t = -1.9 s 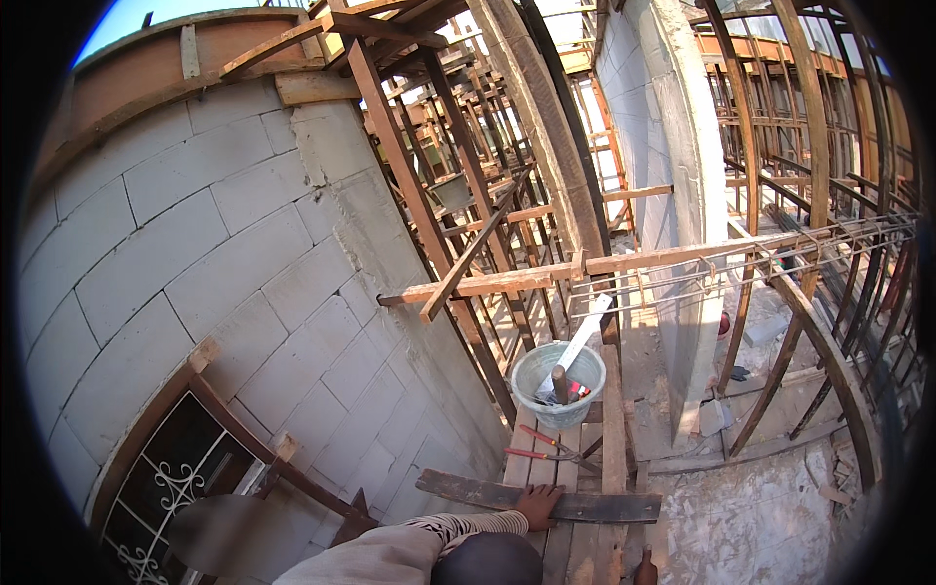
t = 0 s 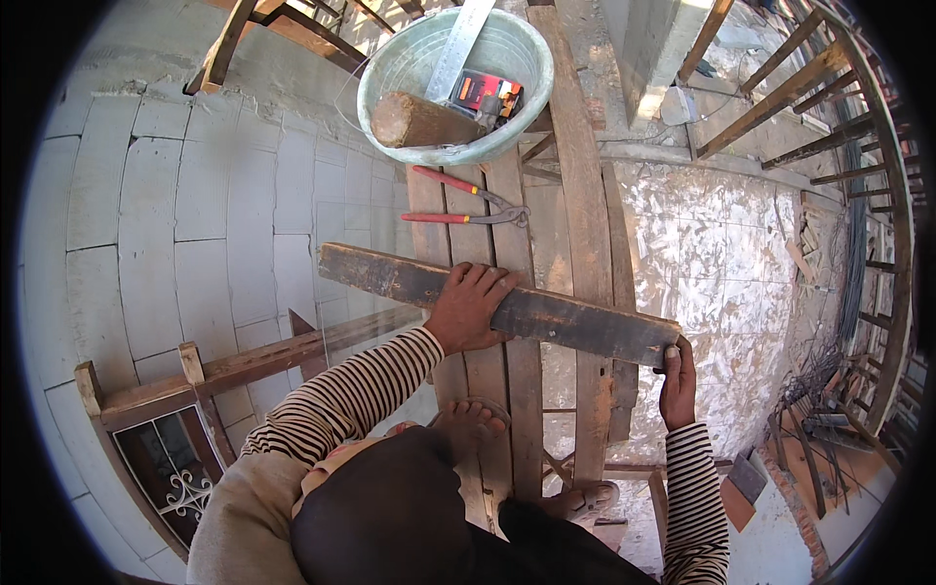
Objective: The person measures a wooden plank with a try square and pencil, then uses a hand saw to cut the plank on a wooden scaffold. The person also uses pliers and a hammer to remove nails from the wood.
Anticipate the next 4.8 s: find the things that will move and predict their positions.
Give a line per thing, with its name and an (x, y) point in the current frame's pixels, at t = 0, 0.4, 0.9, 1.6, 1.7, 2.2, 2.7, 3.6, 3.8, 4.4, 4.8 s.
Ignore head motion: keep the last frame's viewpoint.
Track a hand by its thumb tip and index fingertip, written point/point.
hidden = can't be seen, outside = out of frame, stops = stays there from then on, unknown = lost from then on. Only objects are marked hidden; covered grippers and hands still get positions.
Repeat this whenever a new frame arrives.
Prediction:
dark wooden plank: (500, 307) (493, 306) (484, 303) (489, 304) (491, 305) (489, 306) (488, 307) (538, 316) stops
metal try square: (459, 47) (459, 47) (459, 47) (459, 47) (477, 19) (469, 39) (428, 48) (475, 529) (687, 359) (605, 320) (612, 319)
left hand: (512, 338)/(517, 273) (517, 339)/(519, 275) (517, 336)/(518, 276) (448, 55)/(429, 45) (461, 59)/(437, 48) (452, 54)/(443, 66) (418, 64)/(422, 72) (314, 525)/(307, 349) (654, 451)/(650, 391) (597, 344)/(575, 344) (591, 356)/(628, 320)
right hand: (672, 348)/(667, 333) (676, 344)/(680, 316) (676, 317)/(666, 314) (667, 313)/(660, 309) (667, 313)/(659, 309) (665, 311)/(658, 308) (664, 308)/(658, 306) (736, 328)/(717, 311) (731, 387)/(713, 360) (640, 382)/(628, 374) (639, 373)/(628, 362)

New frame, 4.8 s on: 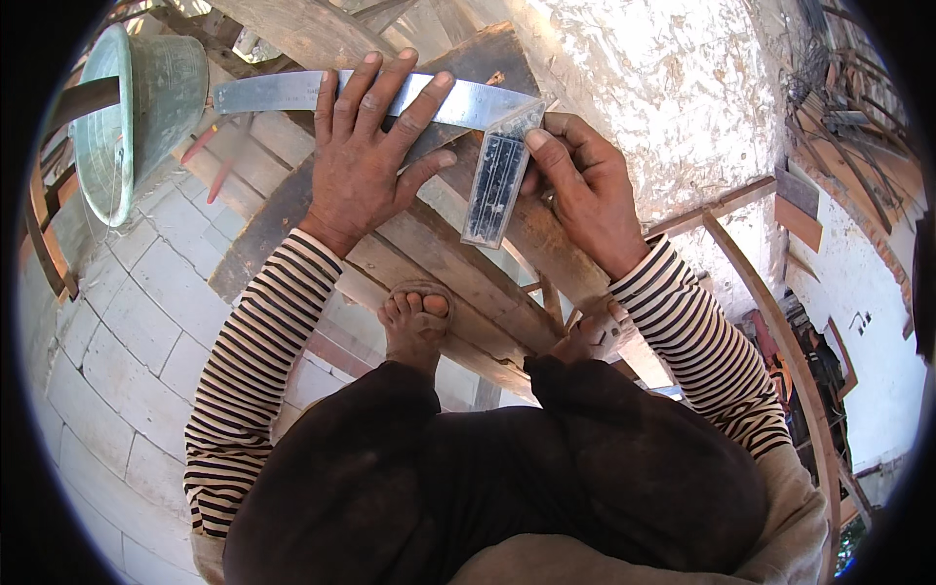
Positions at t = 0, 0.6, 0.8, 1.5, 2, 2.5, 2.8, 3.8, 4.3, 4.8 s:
left hand: (454, 160)/(454, 83) (436, 166)/(452, 117) (434, 164)/(450, 117) (439, 163)/(457, 113) (425, 160)/(440, 112) (402, 141)/(405, 89) (406, 122)/(390, 63) (442, 131)/(419, 83) (445, 131)/(411, 96) (498, 151)/(438, 87)
right hand: (532, 138)/(518, 132) (527, 135)/(504, 134) (526, 134)/(504, 130) (532, 136)/(539, 104) (518, 138)/(524, 102) (507, 136)/(507, 103) (510, 138)/(510, 103) (532, 144)/(530, 113) (535, 137)/(538, 106) (539, 128)/(542, 98)

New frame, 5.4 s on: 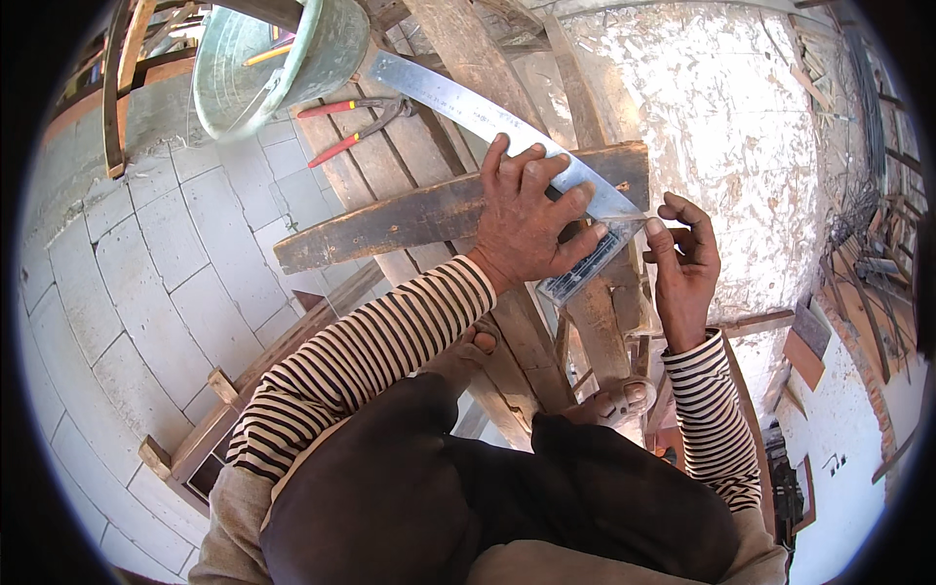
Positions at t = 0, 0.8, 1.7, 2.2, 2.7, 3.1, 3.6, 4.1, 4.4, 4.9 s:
dark wooden plank: (456, 209) (456, 209) (480, 212) (472, 224) (480, 202) stops
metal try square: (534, 149) (557, 166) (543, 161) (557, 189) (566, 189) (572, 198) stops
left hand: (597, 232)/(582, 193) (598, 233)/(582, 183) (551, 231)/(527, 166) (519, 256)/(517, 187) (576, 263)/(609, 202) (563, 246)/(606, 230) (558, 244)/(593, 220) (557, 250)/(592, 226) stops
right hand: (650, 224)/(665, 199) (641, 228)/(641, 215) (647, 208)/(648, 174) (652, 265)/(660, 236) (642, 262)/(649, 232) (637, 267)/(642, 243) stops

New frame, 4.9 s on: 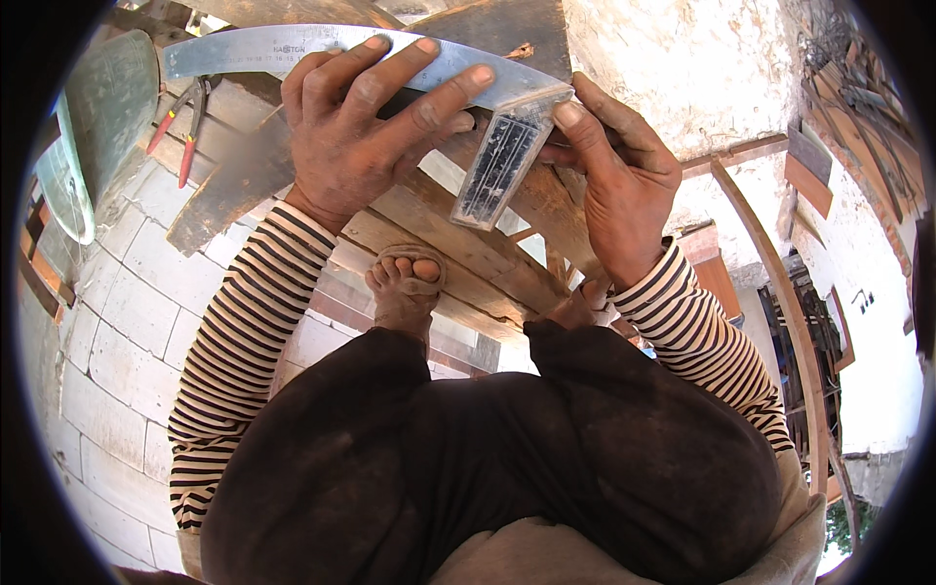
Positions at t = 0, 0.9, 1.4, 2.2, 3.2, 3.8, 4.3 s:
metal try square: (427, 61) (416, 55) (413, 52) (407, 50) (458, 83) stops
left hand: (456, 132)/(480, 83) (458, 115)/(449, 74) (485, 132)/(453, 77) (502, 99)/(460, 44) (496, 129)/(480, 54) (483, 117)/(474, 50) (500, 126)/(480, 46)
right hand: (569, 113)/(566, 80) (572, 108)/(578, 63) (573, 98)/(579, 52) (579, 43)/outside (576, 128)/outside (576, 117)/outside (578, 119)/outside

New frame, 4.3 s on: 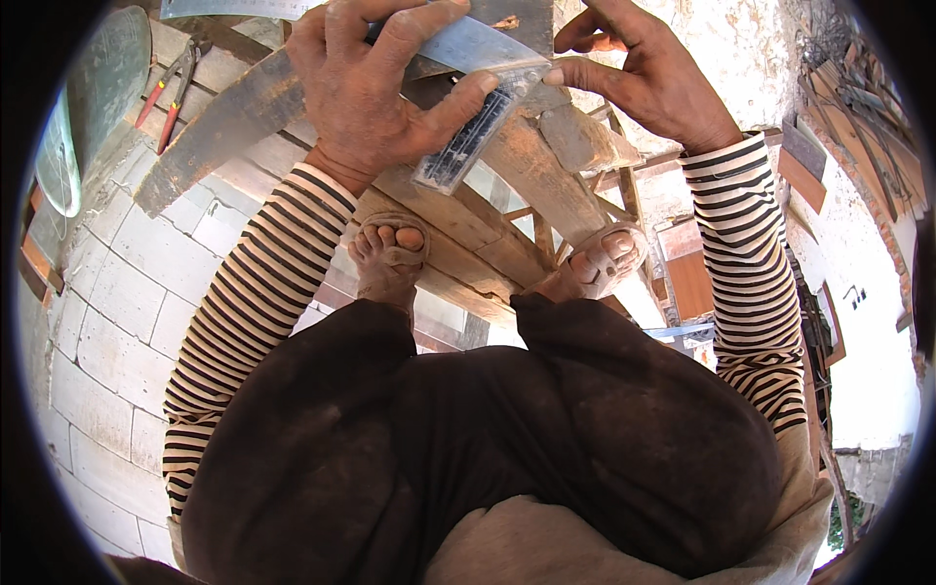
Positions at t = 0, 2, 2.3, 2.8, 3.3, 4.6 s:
metal try square: (446, 37) (521, 126) (474, 68) outside (405, 5) (387, 2)
orange pencil: hidden (141, 41) (150, 45) outside (624, 95) (528, 32)
left hand: (484, 84)/(464, 4) (552, 75)/(545, 18) (558, 82)/(554, 22) (522, 82)/(501, 50) (499, 81)/(467, 42) (503, 80)/(471, 39)
right hand: (564, 79)/outside (98, 90)/(94, 78) (105, 92)/(108, 77) outside (652, 156)/(640, 86) (590, 112)/(529, 30)

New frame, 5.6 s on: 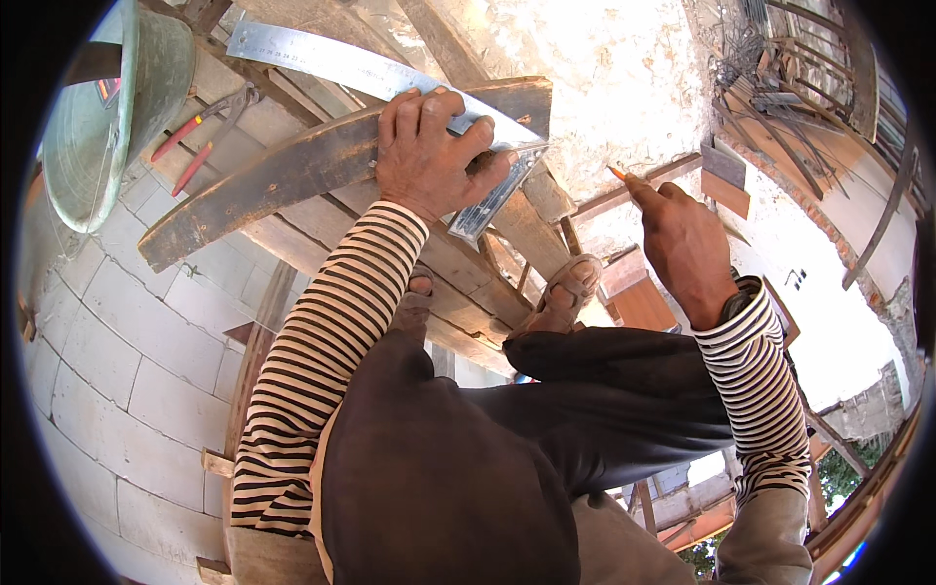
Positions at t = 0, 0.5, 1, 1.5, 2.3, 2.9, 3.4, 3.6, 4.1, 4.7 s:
metal try square: (431, 91) (434, 92) (431, 91) (416, 83) (370, 61) (413, 68) (607, 24) (677, 39) (636, 79) (453, 101)
orange pencil: (623, 177) (568, 153) (543, 138) (649, 173) (125, 127) stops
left hand: (505, 157)/(483, 127) (502, 157)/(482, 126) (503, 157)/(485, 126) (510, 161)/(486, 128) (526, 152)/(518, 114) (520, 155)/(488, 121) (424, 171)/(381, 120) (416, 177)/(375, 107) (379, 180)/(351, 107) (428, 170)/(411, 103)
right hand: (645, 211)/(625, 172) (608, 203)/(583, 159) (586, 195)/(558, 143) (675, 197)/(658, 163) (337, 63)/(333, 36) (488, 93)/(482, 74) (630, 45)/(612, 55) (700, 59)/(683, 65) (643, 118)/(641, 96) (566, 189)/(536, 148)

